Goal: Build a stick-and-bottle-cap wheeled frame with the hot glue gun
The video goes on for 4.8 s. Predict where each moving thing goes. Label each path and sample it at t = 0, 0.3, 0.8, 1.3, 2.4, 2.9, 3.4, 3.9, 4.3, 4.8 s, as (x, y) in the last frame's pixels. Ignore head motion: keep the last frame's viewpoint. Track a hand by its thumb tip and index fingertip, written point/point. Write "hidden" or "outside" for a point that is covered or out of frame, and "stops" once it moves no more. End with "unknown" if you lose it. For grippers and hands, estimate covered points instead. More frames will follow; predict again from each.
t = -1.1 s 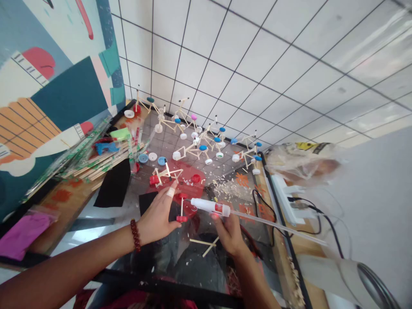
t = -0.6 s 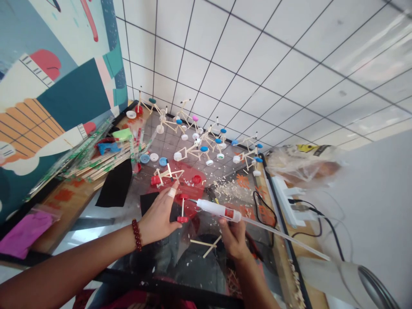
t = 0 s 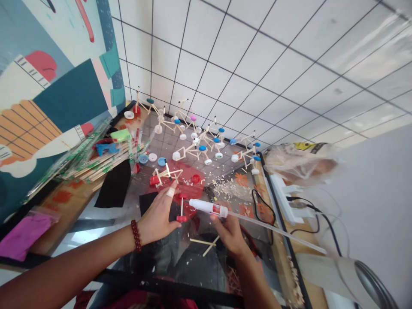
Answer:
white hot glue gun: (210, 208) (211, 209) (208, 208) (209, 205) (212, 208) (220, 210) (236, 191) (220, 175) stops
right hand: (212, 215)/(211, 206) (214, 216)/(213, 207) (211, 215)/(210, 205) (213, 214)/(211, 204) (214, 215)/(214, 207) (221, 218)/(221, 209) (230, 198)/(235, 191) (217, 181)/(217, 178) (220, 191)/(222, 181) (218, 238)/(214, 237)

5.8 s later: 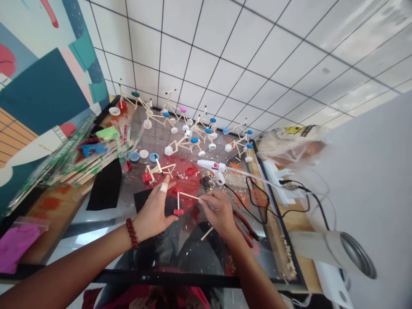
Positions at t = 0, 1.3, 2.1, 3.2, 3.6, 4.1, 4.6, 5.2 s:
white hot glue gun: (212, 166) (212, 166) (213, 166) (205, 209) stops
right hand: (202, 199)/(198, 200) (194, 200)/(189, 199) (209, 174)/(212, 170) (209, 215)/(209, 211) (210, 216)/(209, 210) (211, 217)/(210, 210) (213, 216)/(212, 212) (211, 216)/(209, 213)

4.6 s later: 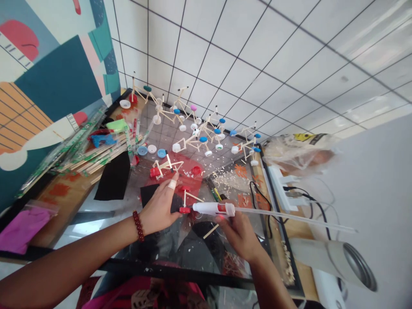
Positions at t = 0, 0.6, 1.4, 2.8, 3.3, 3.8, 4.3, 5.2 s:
white hot glue gun: (215, 209) (213, 209) (214, 207) (215, 160) stops
left hand: (181, 211)/(178, 172) (182, 211)/(179, 171) (183, 212)/(179, 169) (179, 214)/(176, 174) (160, 209)/(151, 173) (149, 214)/(156, 186) (162, 221)/(153, 187) (156, 234)/(146, 198)
right hand: (219, 215)/(218, 211) (216, 216)/(215, 212) (216, 215)/(214, 209) (212, 166)/(213, 162) (212, 173)/(213, 162) (214, 173)/(214, 164) (232, 194)/(230, 183) (225, 238)/(220, 234)

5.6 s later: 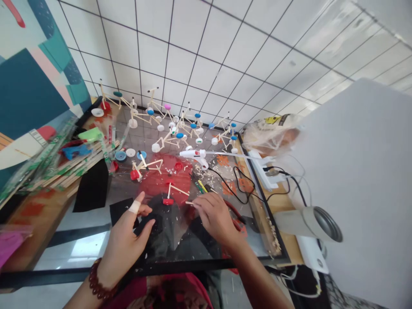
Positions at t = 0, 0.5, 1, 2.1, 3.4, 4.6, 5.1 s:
short wooden stick: (192, 203) (177, 194) (175, 196) (181, 194) stops
left hand: (151, 218)/(142, 192) (154, 225)/(143, 198) (152, 226)/(142, 200) (152, 225)/(143, 197) (170, 201)/(163, 172) stops
right hand: (196, 205)/(192, 206) (181, 194)/(178, 195) (180, 195)/(177, 196) (200, 189)/(197, 190) (194, 193)/(192, 195) (194, 191)/(192, 194) (191, 192)/(189, 193)

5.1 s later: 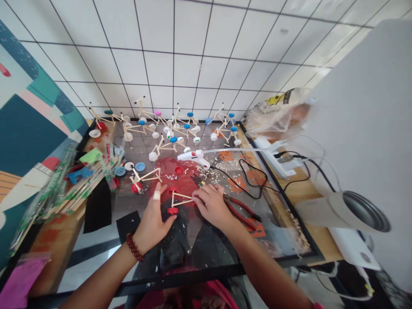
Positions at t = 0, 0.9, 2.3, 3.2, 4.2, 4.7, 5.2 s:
small black square sheet: (128, 227) (128, 227) (128, 227) (128, 227) (127, 229) (159, 244) (169, 238)
left hand: (173, 212)/(160, 182) (173, 212)/(161, 182) (173, 212)/(161, 182) (172, 216)/(162, 185) (123, 223)/(127, 216) (153, 254)/(153, 232) (136, 262)/(138, 230)
right hand: (195, 197)/(193, 198) (194, 196)/(191, 196) (194, 197)/(192, 199) (256, 199)/(256, 199) (180, 264)/(169, 264) (186, 244)/(177, 244) (220, 249)/(212, 245)

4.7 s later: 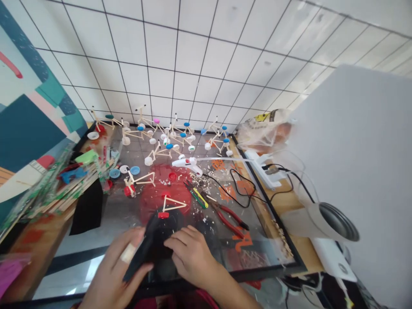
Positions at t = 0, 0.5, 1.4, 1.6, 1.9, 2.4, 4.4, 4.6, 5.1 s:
small black square sheet: (148, 247) (158, 242) (176, 234) (162, 213) (147, 217) (122, 260) hidden hidden hidden
narrow black strip: hidden (137, 231) (137, 231) (137, 232) (126, 235) (101, 241) hidden hidden hidden
left hand: (141, 257)/(144, 233) (122, 267)/(129, 232) (119, 242)/(127, 231) (134, 231)/(135, 226) (113, 233)/(115, 238) (111, 225)/(120, 206) unknown
right hand: (175, 249)/(166, 248) (208, 255)/(201, 251) (178, 240)/(176, 233) (161, 221)/(161, 212) (147, 224)/(149, 218) (128, 260)/(122, 250) (185, 211)/(182, 211) (184, 211)/(181, 212) (184, 212)/(185, 208)

